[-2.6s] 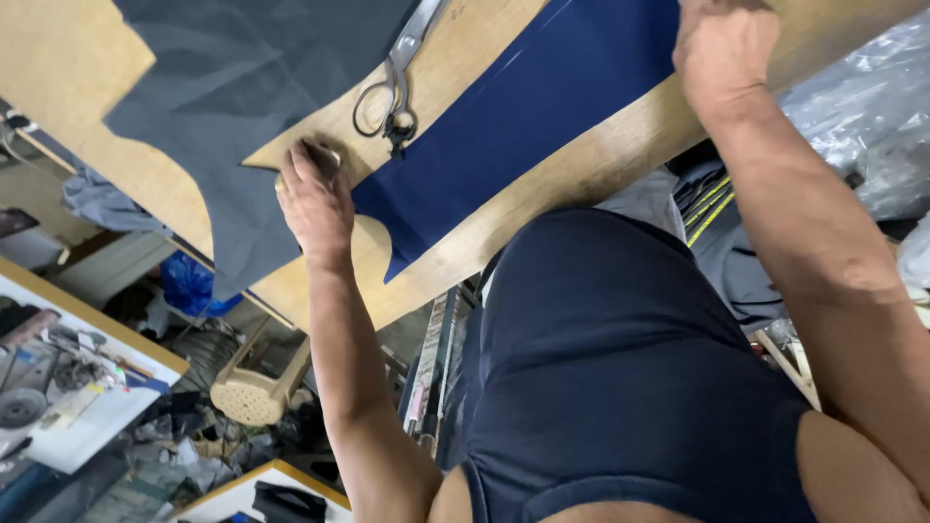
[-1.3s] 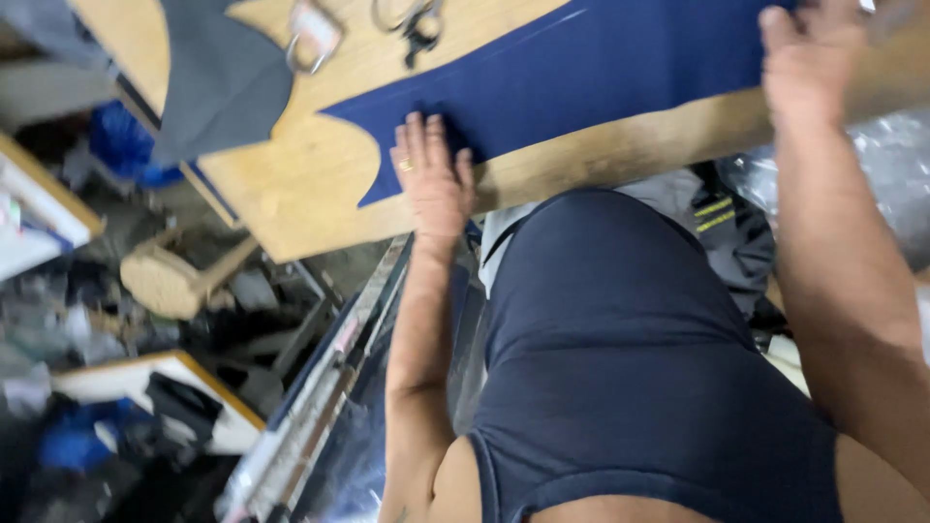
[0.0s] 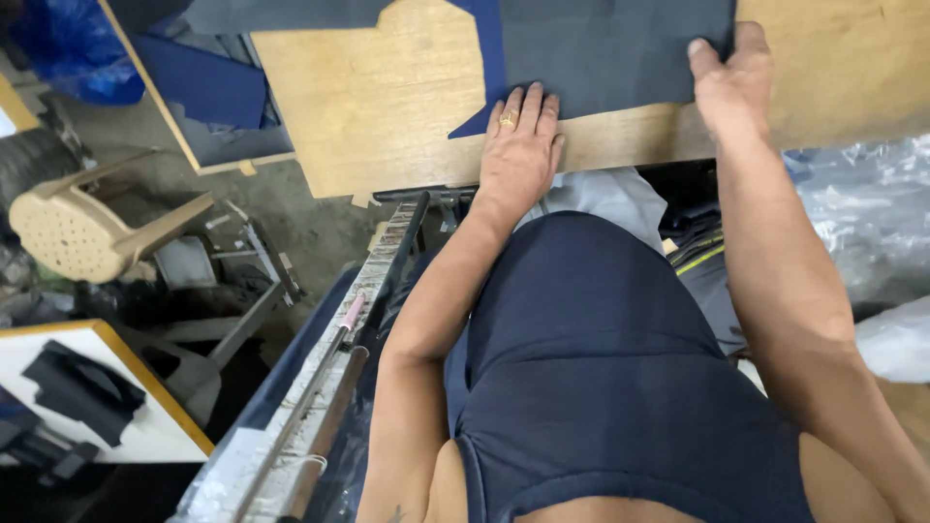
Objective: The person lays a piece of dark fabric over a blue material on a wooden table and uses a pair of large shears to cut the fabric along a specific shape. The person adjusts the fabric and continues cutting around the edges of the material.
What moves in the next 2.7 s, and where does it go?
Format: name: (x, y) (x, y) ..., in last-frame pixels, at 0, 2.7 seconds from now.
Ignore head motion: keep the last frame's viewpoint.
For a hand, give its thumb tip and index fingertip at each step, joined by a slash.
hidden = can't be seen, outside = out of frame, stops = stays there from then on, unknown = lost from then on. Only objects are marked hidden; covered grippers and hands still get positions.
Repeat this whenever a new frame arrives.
navy panel with gray lining: (596, 61) (76, 393)
left hand: (562, 135)/(553, 97) (126, 346)/(150, 343)

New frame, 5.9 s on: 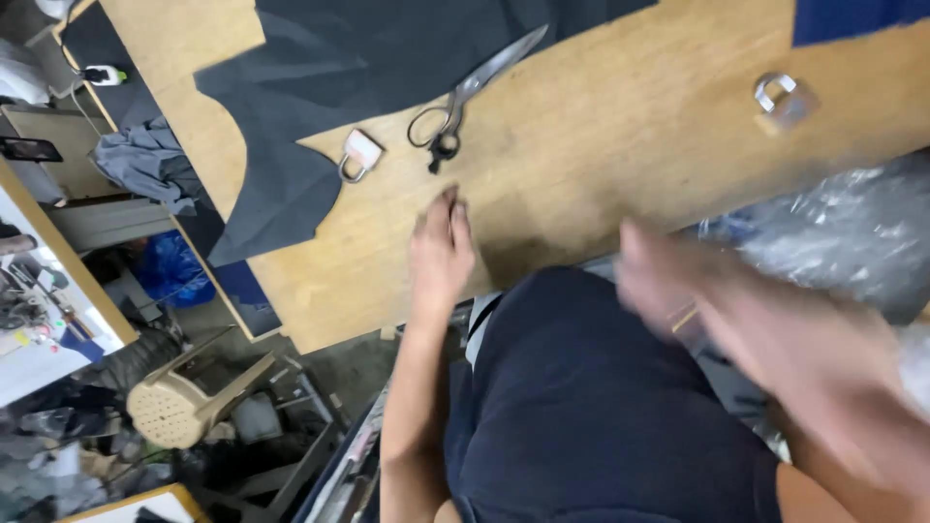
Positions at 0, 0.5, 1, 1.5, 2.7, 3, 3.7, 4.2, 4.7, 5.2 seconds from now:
large metal shears: (462, 96) (548, 25) outside hidden hidden hidden hidden hidden outside hidden
small silver padlock: (359, 154) (359, 154) (359, 154) (352, 144) hidden hidden hidden hidden outside outside
padlock with chrome shackle: (785, 102) (785, 102) (809, 74) hidden hidden hidden hidden (857, 53) stops
large dark gray fabric: (371, 58) (371, 58) (371, 58) (371, 58) (371, 58) outside (360, 143) (435, 44) (480, 6) (480, 6)
left hand: (459, 203)/(457, 185) (486, 112)/(470, 99) (708, 32)/(686, 32) (415, 165)/(371, 123) (414, 111)/(394, 72) (307, 190)/(273, 183) (349, 248)/(315, 230) (355, 224)/(314, 215) (518, 212)/(495, 187) (649, 101)/(639, 71)
right hand: (666, 222)/(617, 138) (720, 137)/(775, 89) (802, 82)/(825, 61) (704, 52)/(719, 65) (637, 1)/outside (550, 12)/outside (589, 159)/(623, 97) (666, 90)/(691, 50) unknown

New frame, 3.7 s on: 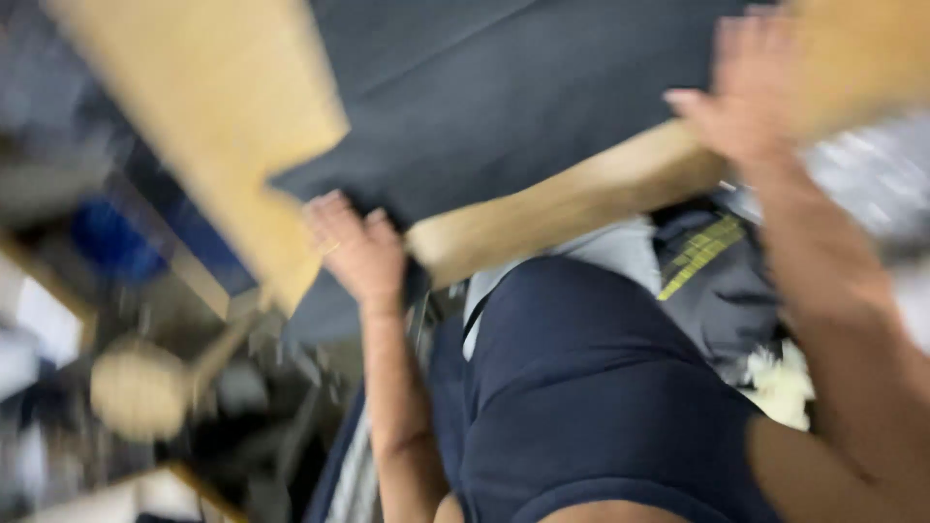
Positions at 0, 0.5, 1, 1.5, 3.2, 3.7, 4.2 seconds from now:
large dark gray fabric: (501, 94) outside outside stops
navy blue fabric panel: hidden hidden hidden hidden (682, 66) (601, 92) (577, 103)
left hand: (377, 216)/(334, 197) (390, 188)/(333, 178) (588, 166)/(559, 135) (802, 25)/outside (598, 133)/(597, 142) (430, 181)/(427, 192) (369, 218)/(357, 200)
right hand: (674, 98)/(726, 18) (810, 10)/outside unknown

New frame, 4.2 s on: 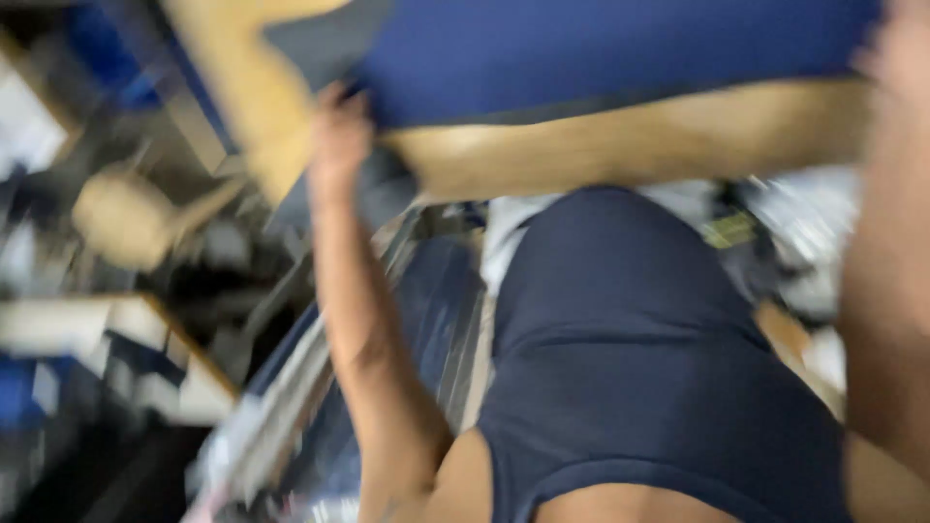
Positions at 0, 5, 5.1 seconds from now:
navy blue fabric panel: (610, 51) (440, 50) (421, 56)
left hand: (353, 111)/(346, 87) (314, 136)/(308, 136) (309, 129)/(305, 129)
right hand: (842, 6)/(832, 14) outside outside

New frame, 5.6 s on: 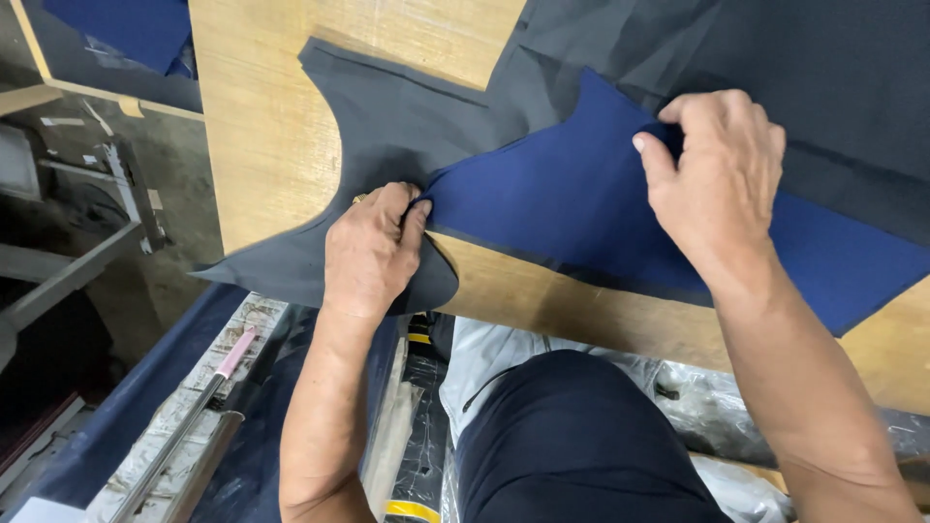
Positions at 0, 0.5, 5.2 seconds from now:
navy blue fabric panel: (610, 196) (603, 197) (691, 263)
left hand: (420, 205)/(411, 211) (424, 206)/(410, 213) (419, 245)/(394, 242)
right hand: (642, 142)/(668, 117) (636, 131)/(651, 132) (880, 344)/(872, 346)

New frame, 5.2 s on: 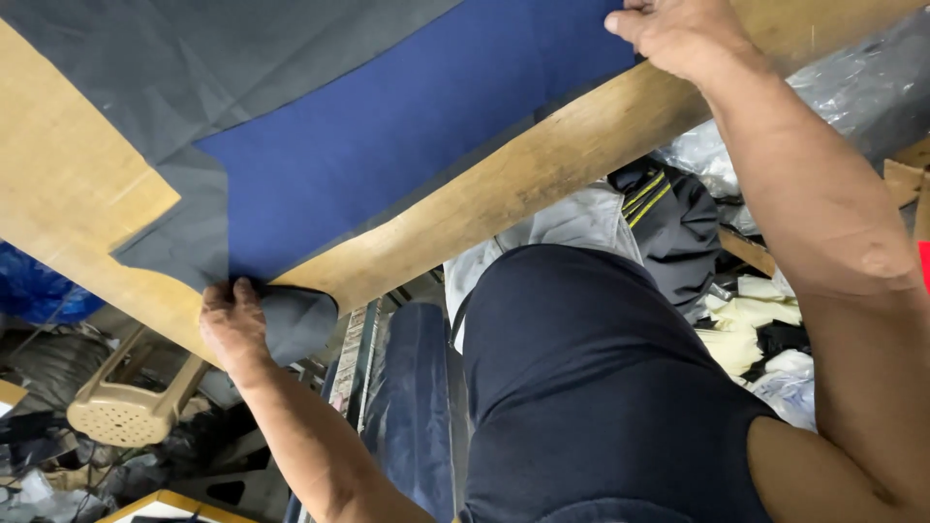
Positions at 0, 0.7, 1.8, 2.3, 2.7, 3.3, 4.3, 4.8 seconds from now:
navy blue fabric panel: (414, 123) (395, 116) (464, 101) (438, 93) stops
left hand: (239, 281)/(236, 290) (237, 265)/(232, 270) (337, 200)/(281, 179) (315, 220)/(264, 214) (321, 219)/(270, 211) (322, 225)/(271, 213) (465, 247)/(425, 238) (468, 248)/(429, 240)

